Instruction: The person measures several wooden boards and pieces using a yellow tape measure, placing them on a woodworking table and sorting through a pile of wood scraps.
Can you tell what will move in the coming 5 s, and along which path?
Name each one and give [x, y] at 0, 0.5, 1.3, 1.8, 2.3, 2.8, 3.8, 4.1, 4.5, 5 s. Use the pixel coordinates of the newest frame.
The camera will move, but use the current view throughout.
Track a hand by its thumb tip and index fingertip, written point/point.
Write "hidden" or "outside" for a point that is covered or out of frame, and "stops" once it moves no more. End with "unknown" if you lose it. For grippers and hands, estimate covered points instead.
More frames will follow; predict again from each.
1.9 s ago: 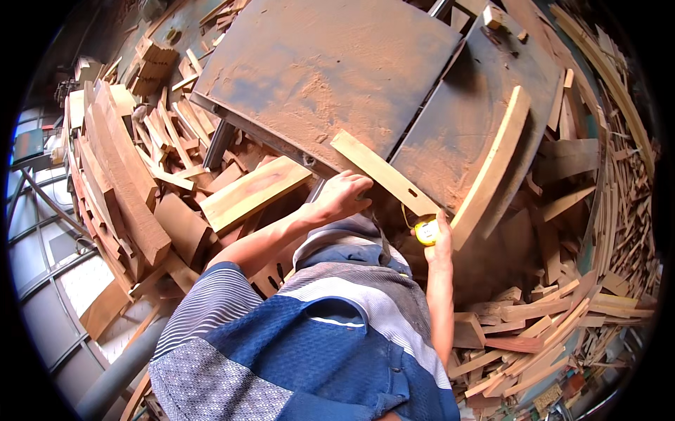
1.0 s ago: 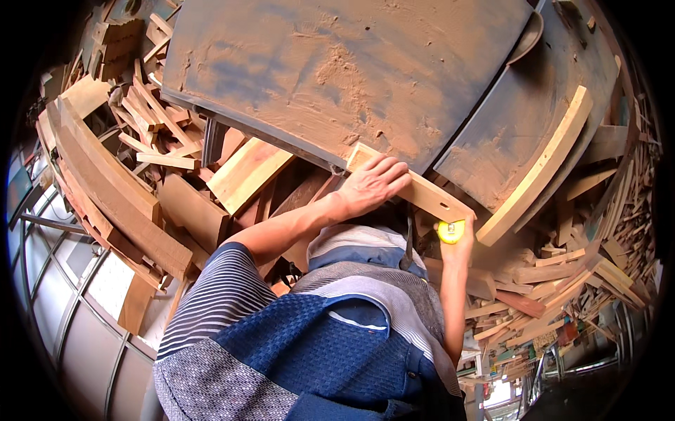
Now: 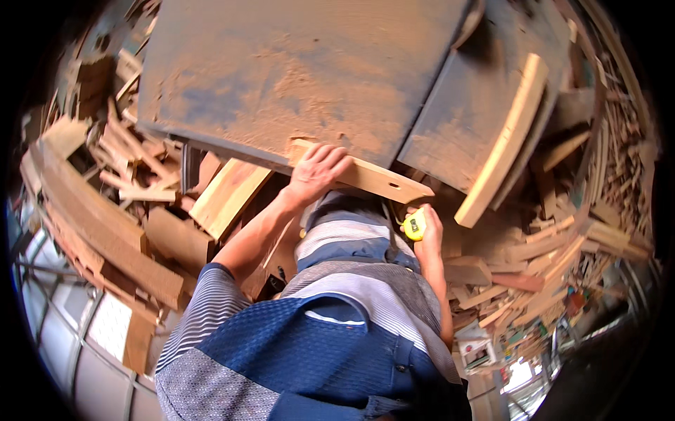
short wooden block: [346, 169] [365, 109] [416, 9] outside [390, 48] [374, 86] [476, 255] [467, 250] [471, 262] [457, 287]
yellow tape measure: [415, 225] [404, 255] hidden hidden hidden hidden hidden [434, 274] [426, 280] [416, 287]
sliding metal saw table: [295, 74] [334, 14] outside outside outside [377, 3] [555, 300] stops
left hand: [339, 180]/[349, 158] [367, 126]/[370, 95] [412, 27]/outside [415, 17]/outside [388, 68]/[395, 36] [370, 108]/[382, 77] [478, 268]/[480, 248] [470, 263]/[471, 250] [474, 263]/[473, 262] [448, 278]/[450, 277]
right hand: [428, 205]/[419, 204] [408, 244]/[408, 242] [398, 255]/[399, 253] [396, 248]/[399, 249] [399, 245]/[402, 246] [401, 235]/[405, 234] [444, 286]/[448, 272] [433, 276]/[437, 263] [439, 279]/[436, 264] [429, 293]/[430, 280]

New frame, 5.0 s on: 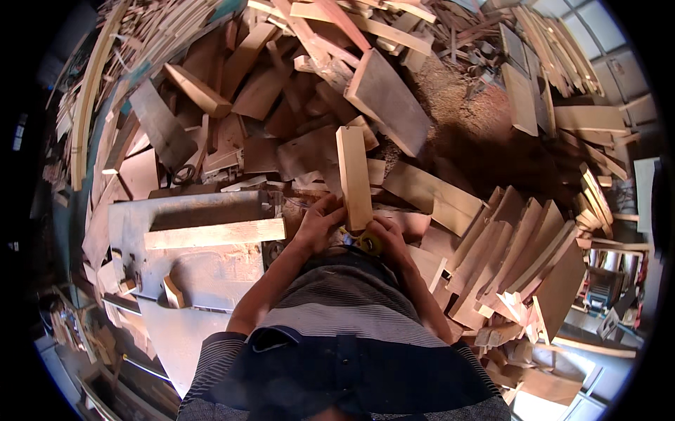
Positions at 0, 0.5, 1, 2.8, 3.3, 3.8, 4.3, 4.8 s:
short wooden block: [354, 177] [371, 163] [365, 162] [311, 197] [296, 206] [296, 205] [291, 197] [307, 184]
yellow tape measure: [368, 243] [378, 230] [378, 229] [307, 211] [393, 180] [399, 185] [407, 169] [403, 161]
left hand: [342, 211]/[345, 200] [351, 219]/[353, 202] [342, 214]/[344, 204] [293, 204]/[308, 188] [271, 209]/[306, 205] [269, 210]/[307, 203] [308, 213]/[284, 189] [330, 210]/[291, 192]
right hand: [369, 224]/[360, 219] [382, 208]/[369, 208] [388, 205]/[367, 212] [305, 216]/[298, 199] [390, 182]/[372, 170] [397, 184]/[382, 171] [402, 169]/[391, 151] [403, 163]/[388, 145]

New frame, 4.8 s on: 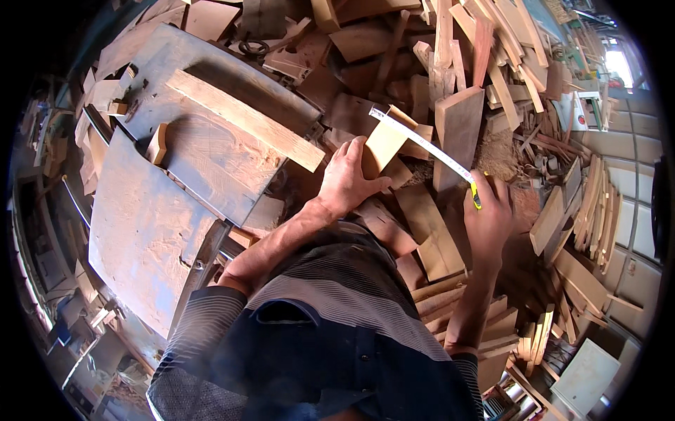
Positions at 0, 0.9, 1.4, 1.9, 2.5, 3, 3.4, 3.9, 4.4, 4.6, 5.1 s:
short wooden block: [384, 144] [372, 137] [371, 137] [365, 161] [426, 205] [483, 348] [472, 369] hidden hidden hidden hidden
long wooden board: [247, 118] [247, 118] [247, 118] [247, 118] [247, 118] [247, 118] [247, 118] [247, 118] [247, 118] [242, 115] [261, 123]
yellow tape measure: [476, 194] [470, 190] [464, 188] [410, 213] [412, 230] [472, 362] [488, 330] [503, 290] hidden hidden hidden
left hand: [386, 181]/[364, 139] [386, 174]/[351, 132] [380, 173]/[349, 134] [372, 155]/[365, 148] [432, 197]/[430, 194] [404, 206]/[401, 205] [389, 194]/[385, 193] [343, 180]/[334, 170] [293, 136]/[262, 137] [287, 123]/[253, 124] [297, 138]/[282, 128]
right hand: [473, 195]/[477, 173] [468, 189]/[471, 168] [462, 188]/[465, 169] [404, 212]/[414, 190] [411, 225]/[413, 211] [478, 351]/[476, 350] [476, 375]/[471, 378] [503, 282]/[506, 281] [395, 240]/[400, 239] [404, 243]/[409, 244] [399, 228]/[397, 230]

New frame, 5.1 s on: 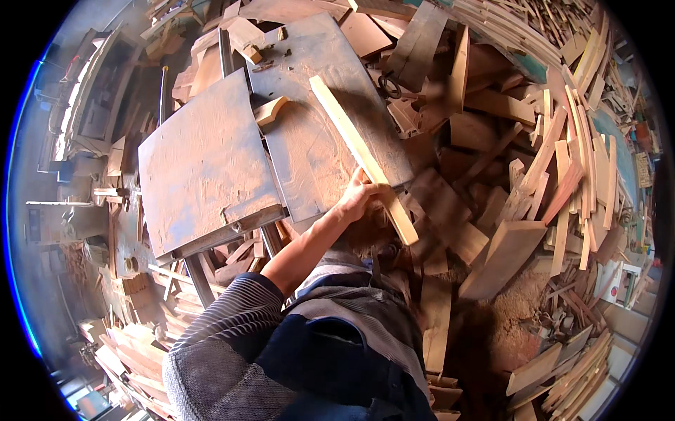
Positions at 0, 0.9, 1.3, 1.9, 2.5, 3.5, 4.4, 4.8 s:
long wooden board: [362, 156] [345, 191] [353, 187] [350, 198] [324, 212] [280, 205] [256, 196] [260, 200]
yellow tape measure: hidden [408, 295] [413, 287] [434, 286] [435, 275] [416, 259] [356, 208] [351, 179]
left hand: [383, 186]/[375, 171] [331, 185]/[359, 200] [339, 183]/[367, 192] [308, 172]/[348, 167] [269, 201]/[306, 183] [235, 215]/[262, 189] [252, 187]/[252, 188] [264, 213]/[270, 219]
right hand: [413, 305]/[410, 307] [410, 281]/[402, 266] [413, 266]/[410, 259] [442, 268]/[436, 255] [441, 256]/[431, 245] [417, 238]/[409, 231] [349, 182]/[344, 184] [334, 167]/[338, 159]

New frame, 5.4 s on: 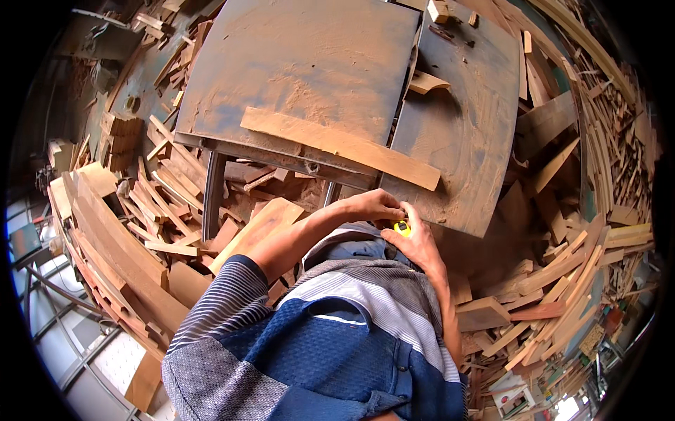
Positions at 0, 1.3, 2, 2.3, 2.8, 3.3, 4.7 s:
long wooden board: [342, 142] [346, 147] [346, 146] [344, 147] [328, 151] stops
yellow tape measure: [402, 228] [454, 199] [438, 190] [433, 193] [419, 194] [421, 194] hidden
left hand: [402, 215]/[400, 218] [249, 109]/[245, 115] [247, 109]/[242, 113] [243, 112]/[239, 116] [230, 120]/[223, 127] [230, 128]/[222, 137] [320, 167]/[318, 136]
right hand: [385, 232]/[403, 204] [447, 204]/[453, 185] [436, 200]/[441, 184] [430, 198]/[435, 184] [415, 202]/[421, 185] [416, 202]/[423, 183] [403, 281]/[404, 277]

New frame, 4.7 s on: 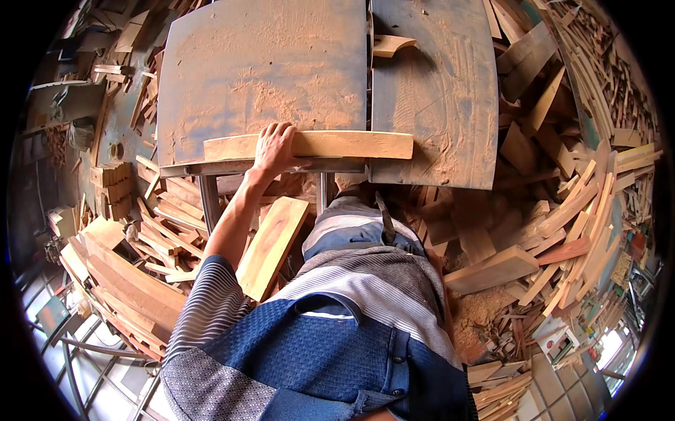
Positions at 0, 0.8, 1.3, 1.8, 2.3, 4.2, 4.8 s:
long wooden board: [310, 144] [310, 154] [298, 133] [251, 118] [276, 133] stops
left hand: [306, 160]/[295, 129] [307, 160]/[299, 139] [275, 139]/[272, 129] [227, 133]/[224, 117] [256, 145]/[251, 124] [255, 147]/[258, 127] [256, 147]/[257, 126]

